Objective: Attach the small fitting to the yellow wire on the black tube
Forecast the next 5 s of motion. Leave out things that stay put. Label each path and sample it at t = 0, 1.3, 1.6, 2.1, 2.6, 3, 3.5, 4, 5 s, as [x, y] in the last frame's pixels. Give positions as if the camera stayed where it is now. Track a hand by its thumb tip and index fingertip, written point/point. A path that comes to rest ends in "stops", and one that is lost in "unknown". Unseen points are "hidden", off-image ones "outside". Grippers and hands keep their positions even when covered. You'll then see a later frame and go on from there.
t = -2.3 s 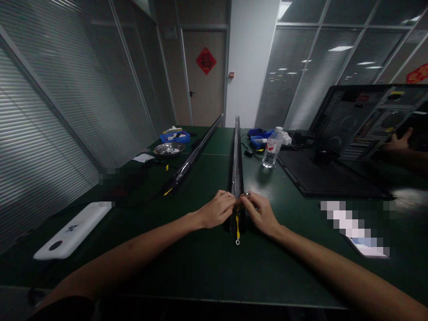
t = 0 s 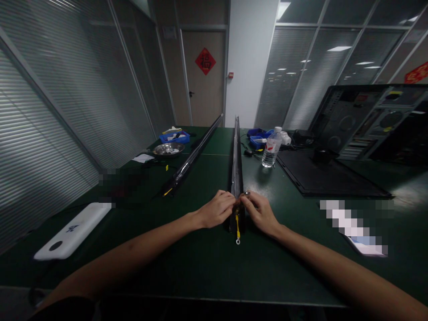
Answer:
left hand: [233, 207]/[237, 211] [233, 207]/[236, 211] [233, 208]/[237, 210] [233, 208]/[237, 211] [234, 207]/[240, 208] [235, 206]/[241, 208] [235, 207]/[243, 208] [235, 206]/[244, 205] [235, 206]/[241, 209]

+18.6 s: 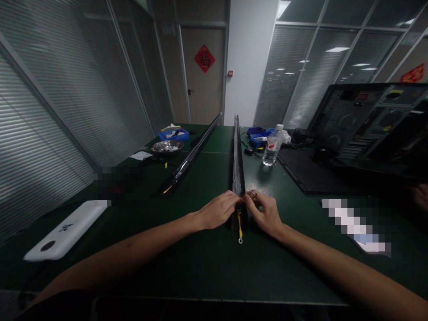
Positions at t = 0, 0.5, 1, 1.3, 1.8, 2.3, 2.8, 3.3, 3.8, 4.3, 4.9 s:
left hand: [235, 206]/[243, 208] [236, 206]/[244, 207] [235, 196]/[239, 198] [236, 199]/[245, 197] [237, 201]/[245, 199] [238, 203]/[244, 203] [239, 203]/[242, 206] [239, 202]/[243, 203] [239, 202]/[243, 204] stops

